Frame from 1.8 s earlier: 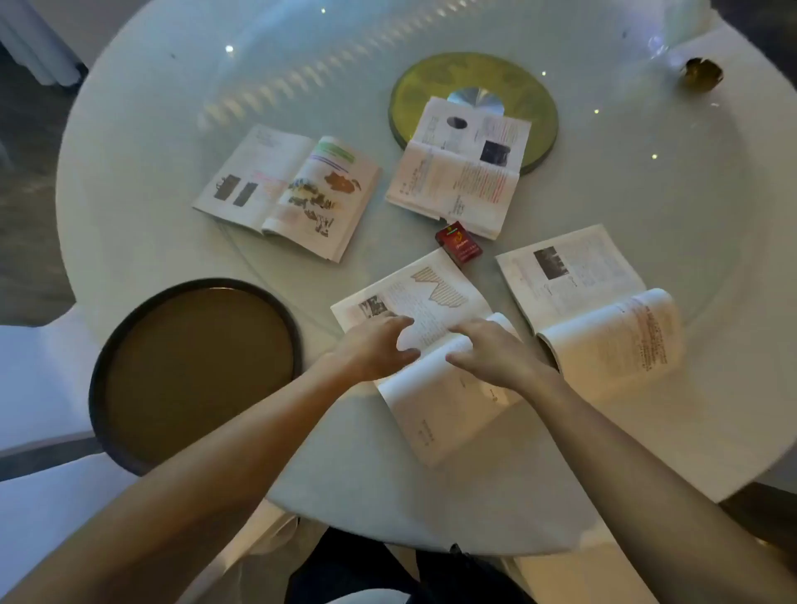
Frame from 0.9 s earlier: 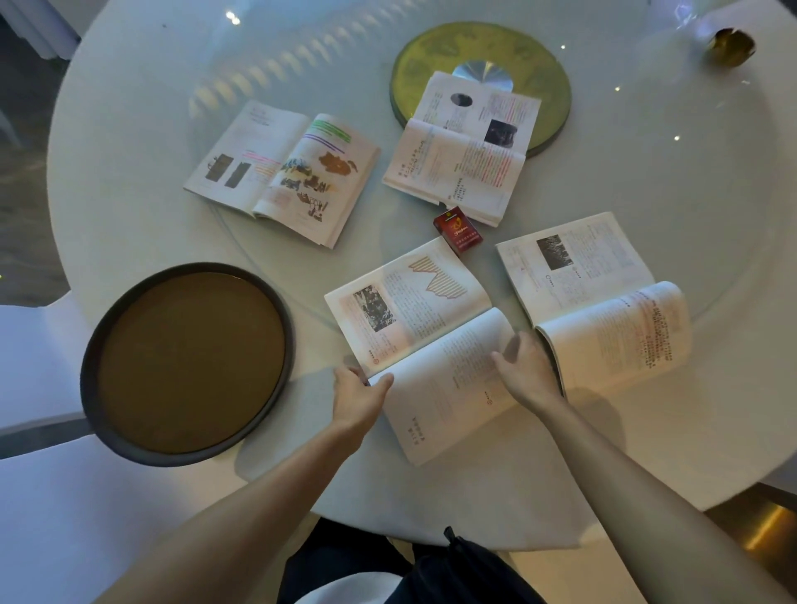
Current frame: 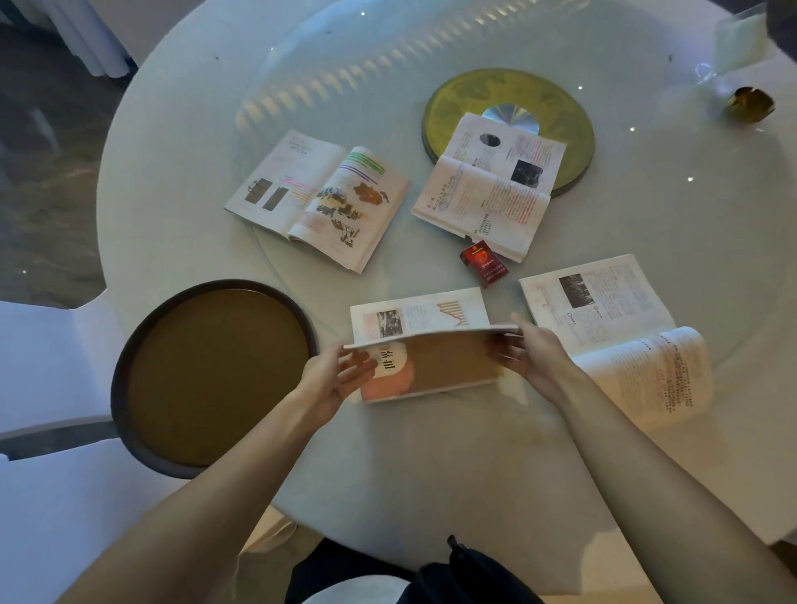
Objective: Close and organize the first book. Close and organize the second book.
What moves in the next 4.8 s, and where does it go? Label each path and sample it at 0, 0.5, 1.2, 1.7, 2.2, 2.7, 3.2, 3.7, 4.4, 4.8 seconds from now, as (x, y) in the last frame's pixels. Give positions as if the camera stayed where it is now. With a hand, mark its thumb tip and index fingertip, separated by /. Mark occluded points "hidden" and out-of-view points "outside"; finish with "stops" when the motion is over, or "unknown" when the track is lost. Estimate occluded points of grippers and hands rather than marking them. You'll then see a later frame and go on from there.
red and yellow Chinese history textbook: (616, 342) (616, 342) (616, 342) (616, 342) (616, 342) (609, 346) (623, 333) (596, 312) (598, 350) (574, 366)
left hand: (355, 347)/(365, 353) (391, 397)/(393, 406) (394, 347)/(392, 340) (407, 328)/(395, 311) (536, 360)/(522, 356) (592, 389)/(588, 398) (564, 348)/(567, 354) (558, 361)/(571, 363) (566, 356)/(555, 358) (533, 343)/(532, 344)
right hand: (506, 322)/(494, 332) (466, 329)/(458, 302) (472, 364)/(490, 354) (470, 382)/(470, 384) (610, 372)/(609, 375) (690, 365)/(696, 370) (702, 332)/(708, 330) (620, 279)/(626, 274) (616, 334)/(635, 336) (613, 368)/(603, 372)

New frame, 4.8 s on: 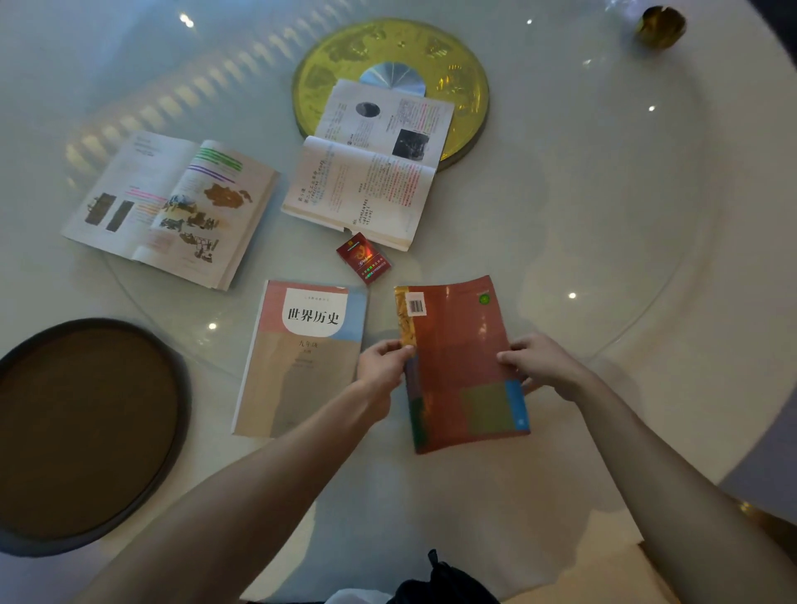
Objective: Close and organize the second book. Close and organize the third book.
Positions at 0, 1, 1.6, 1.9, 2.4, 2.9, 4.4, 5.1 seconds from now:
red and yellow Chinese history textbook: (462, 364) (348, 337) (304, 360) (305, 360) (306, 364) stops
Chinese history textbook with horse chariot cover: (173, 209) (173, 209) (173, 209) (173, 209) (173, 209) (173, 209) (143, 203) (155, 228)
left hand: (411, 347)/(414, 346) (260, 346)/(267, 338) (241, 374)/(248, 362) (245, 380)/(255, 366) (244, 381)/(258, 367) (175, 340)/(182, 333) (81, 251)/(121, 259) (105, 267)/(109, 280)
right hand: (503, 359)/(496, 364) (386, 316)/(383, 312) (343, 363)/(338, 362) (340, 371)/(337, 378) (339, 364)/(344, 375) (283, 298)/(299, 296) (163, 171)/(187, 185) (201, 213)/(229, 199)

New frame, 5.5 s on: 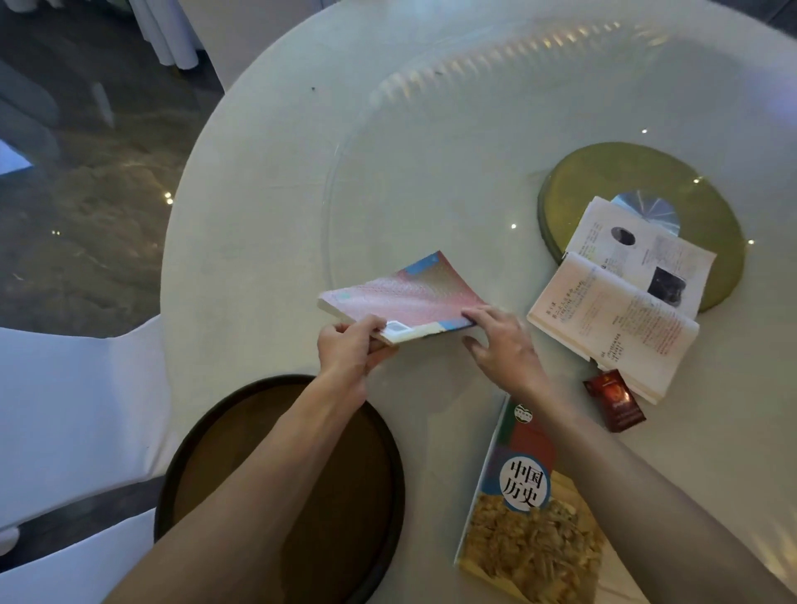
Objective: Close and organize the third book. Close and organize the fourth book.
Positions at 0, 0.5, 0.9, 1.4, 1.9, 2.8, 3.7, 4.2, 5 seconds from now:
Chinese history textbook with horse chariot cover: (406, 301) (478, 354) (540, 417) (559, 435) (507, 482) (491, 500) stops
world history textbook with warship cover: (624, 298) (624, 298) (624, 298) (624, 298) (624, 298) (626, 294) (612, 325) (582, 319) (558, 299)
left hand: (387, 322)/(367, 322) (418, 310)/(411, 310) (521, 382)/(512, 370) (539, 475)/(527, 459) (488, 528)/(478, 530) (573, 320)/(536, 302) (557, 308)/(556, 313) (534, 318)/(520, 333) (563, 309)/(558, 302)
right hand: (471, 335)/(466, 317) (570, 336)/(562, 332) (648, 388)/(678, 357) (642, 507)/(630, 487) (595, 515)/(598, 514) (687, 362)/(675, 371) (699, 368)/(687, 366) (666, 326)/(658, 331) (624, 342)/(629, 342)

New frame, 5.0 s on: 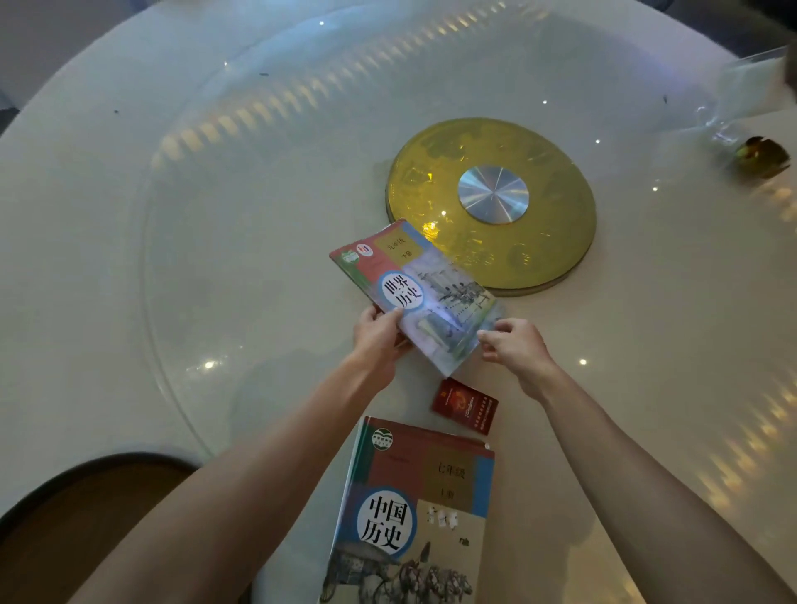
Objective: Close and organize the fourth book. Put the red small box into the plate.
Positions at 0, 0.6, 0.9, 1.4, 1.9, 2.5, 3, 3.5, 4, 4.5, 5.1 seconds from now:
world history textbook with warship cover: (418, 296) (479, 334) (452, 460) (408, 563) (405, 574) (414, 569) (411, 552) (409, 544) (422, 528) (443, 479) (443, 479)
small red box: (464, 405) (464, 405) (464, 405) (464, 405) (464, 405) (464, 405) (464, 405) (464, 405) (464, 405) (464, 405) (465, 335)
left hand: (404, 313)/(404, 304) (425, 337)/(437, 305) (394, 442)/(388, 406) (358, 524)/(357, 491) (355, 541)/(350, 510) (360, 537)/(354, 508) (370, 522)/(359, 513) (361, 523)/(363, 505) (375, 505)/(380, 491) (395, 402)/(376, 384) (447, 338)/(453, 337)
right hand: (479, 332)/(491, 328) (524, 349)/(494, 351) (507, 464)/(503, 456) (460, 567)/(468, 574) (462, 586)/(475, 587) (472, 566)/(477, 571) (478, 545)/(470, 559) (470, 538)/(458, 535) (482, 515)/(472, 516) (516, 421)/(518, 423) (474, 339)/(465, 337)

